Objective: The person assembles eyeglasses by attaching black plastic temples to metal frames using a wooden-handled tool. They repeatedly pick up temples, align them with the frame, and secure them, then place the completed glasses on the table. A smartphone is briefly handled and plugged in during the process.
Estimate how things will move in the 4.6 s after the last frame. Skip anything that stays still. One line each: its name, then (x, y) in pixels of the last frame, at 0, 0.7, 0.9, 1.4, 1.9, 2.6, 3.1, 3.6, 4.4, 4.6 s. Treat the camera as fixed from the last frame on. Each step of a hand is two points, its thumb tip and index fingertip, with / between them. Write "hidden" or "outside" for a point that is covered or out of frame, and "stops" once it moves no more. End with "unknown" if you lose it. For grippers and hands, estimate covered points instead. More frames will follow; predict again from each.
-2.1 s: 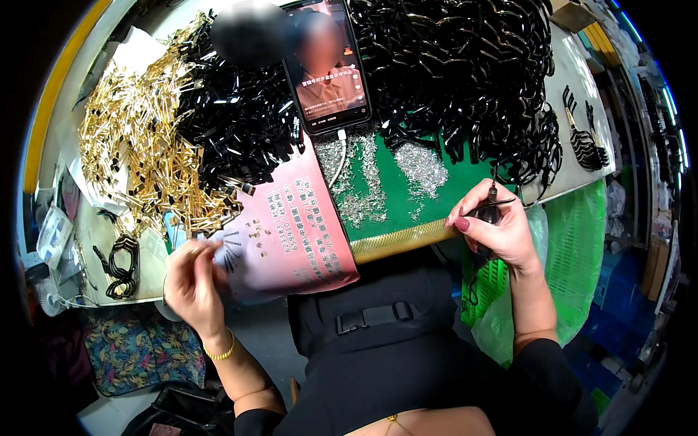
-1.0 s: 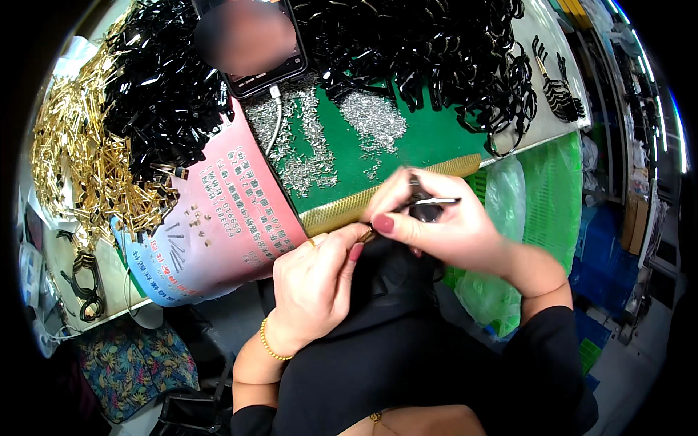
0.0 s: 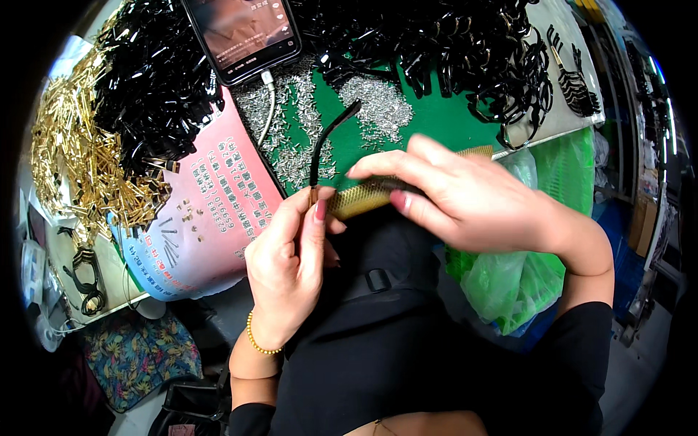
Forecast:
black electric screwdriver: hidden (389, 214) (260, 150) (178, 105) (378, 191) (433, 172) (420, 200) (417, 201) (411, 202) (410, 203)
black plastic temple: (322, 140) (360, 152) (190, 176) (118, 249) (128, 223) (329, 302) (352, 307) (341, 275) (322, 279) (323, 267)
black plastic temple: hidden hidden hidden hidden (330, 177) (415, 156) (401, 186) (336, 142) (324, 141) (324, 133)
gold metal hinge piece: (314, 196) (333, 198) (213, 223) hidden hidden hidden hidden hidden hidden hidden
gold metal hinge piece: hidden hidden hidden hidden hidden (336, 208) (357, 228) (334, 196) (321, 200) (318, 194)
left hand: (318, 209)/(324, 191) (315, 213)/(305, 185) (231, 229)/(211, 198) (133, 255)/(126, 240) (133, 221)/(129, 223) (323, 226)/(330, 202) (346, 242)/(350, 223) (335, 205)/(333, 204) (325, 212)/(327, 202) (319, 210)/(323, 187)
right hand: (403, 204)/(363, 169) (379, 235)/(361, 188) (278, 169)/(263, 133) (186, 122)/(196, 117) (325, 213)/(321, 196) (368, 183)/(372, 171) (370, 217)/(373, 198) (427, 190)/(391, 168) (423, 185)/(381, 159) (395, 204)/(353, 165)

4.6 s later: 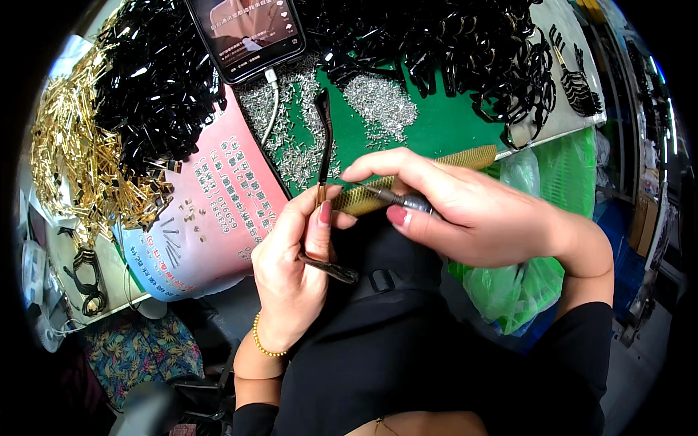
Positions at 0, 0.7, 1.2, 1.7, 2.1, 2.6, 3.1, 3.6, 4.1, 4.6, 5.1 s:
black electric screwdriver: (414, 203) (389, 204) (560, 93) (329, 254) hidden hidden hidden (376, 200) (347, 197) (340, 188) (339, 185)
black plastic temple: (327, 267) (271, 288) (229, 301) (234, 308) (190, 279) (148, 210) (185, 208) (226, 206) (254, 221) (241, 204) (248, 202)
black plastic temple: (327, 133) (237, 148) (170, 166) (168, 177) (109, 189) (110, 172) (145, 171) (182, 171) (205, 186) (186, 181) (195, 167)
gold metal hinge piece: (322, 194) (261, 199) (216, 205) (208, 210) (188, 193) (165, 173) (199, 180) (235, 187) (241, 186) (247, 185) (248, 182)
black eyeglass front frame: hidden hidden hidden (279, 264) (255, 225) (261, 229) (274, 252) (288, 276) stops
left hand: (323, 210)/(327, 186) (307, 205)/(303, 179) (225, 211)/(226, 181) (216, 219)/(213, 189) (188, 205)/(188, 170) (177, 178)/(179, 159) unknown
right hand: (400, 204)/(357, 164) (405, 227)/(402, 175) (554, 101)/(568, 95) (324, 268)/(310, 227) (409, 201)/(361, 174) (397, 195)/(334, 175) (395, 196)/(347, 178) (379, 223)/(307, 207) (364, 214)/(292, 209) (353, 206)/(282, 197) (334, 207)/(286, 187)

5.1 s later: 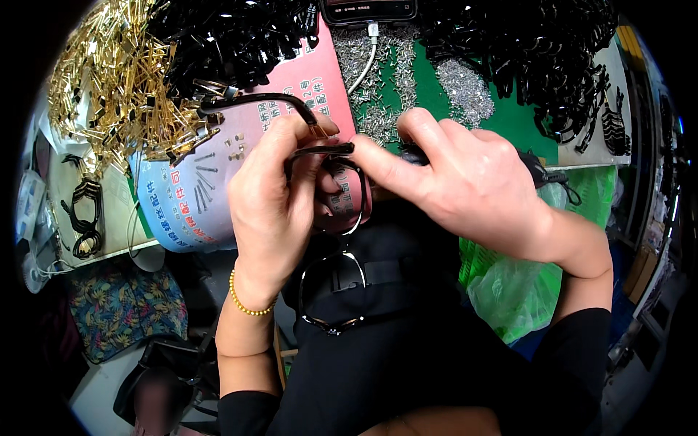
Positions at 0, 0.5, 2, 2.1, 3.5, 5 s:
black electric screwdriver: (416, 156) (426, 151) (520, 186) (522, 186) (398, 194) (441, 166)
black plastic temple: (312, 150) (278, 138) (242, 299) (243, 297) (240, 290) hidden
black plastic temple: (260, 98) (233, 89) (126, 54) (128, 54) (216, 9) hidden
gold metal hinge piece: (318, 130) (300, 110) (219, 32) (219, 33) (259, 37) hidden
black eyeglass front frame: (344, 242) (343, 223) (299, 109) (299, 109) (303, 136) hidden
stack of assembled eyeglasses: (85, 218) (85, 218) (85, 218) (85, 218) (85, 218) (66, 211)
left hand: (317, 142)/(321, 132) (292, 117)/(300, 102) (331, 219)/(311, 213) (330, 217)/(311, 212) (300, 220)/(283, 217) (66, 235)/(57, 237)
right hand: (401, 178)/(362, 144) (395, 179)/(371, 121) (419, 204)/(353, 184) (419, 205)/(354, 185) (404, 204)/(385, 169) (417, 185)/(398, 177)

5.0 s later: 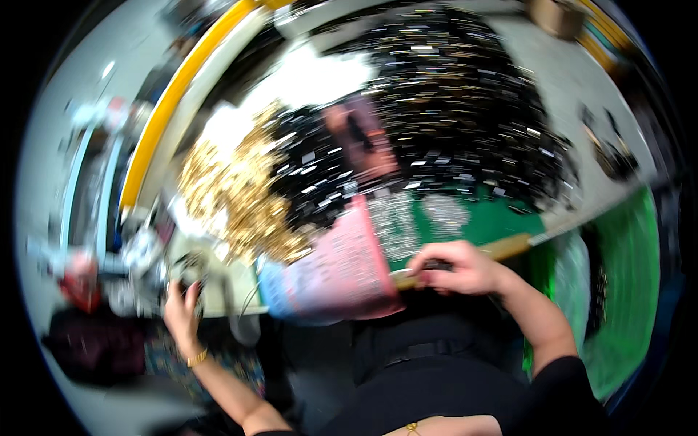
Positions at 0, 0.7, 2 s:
black electric screwdriver: (436, 265) hidden (448, 178)
stack of assembled eyeglasses: (189, 272) (618, 139) (576, 156)
left hand: (190, 286)/(179, 284) (627, 159)/(607, 126) (263, 267)/(250, 253)
right hand: (420, 279)/(410, 275) (406, 277)/(392, 261) (458, 187)/(460, 178)

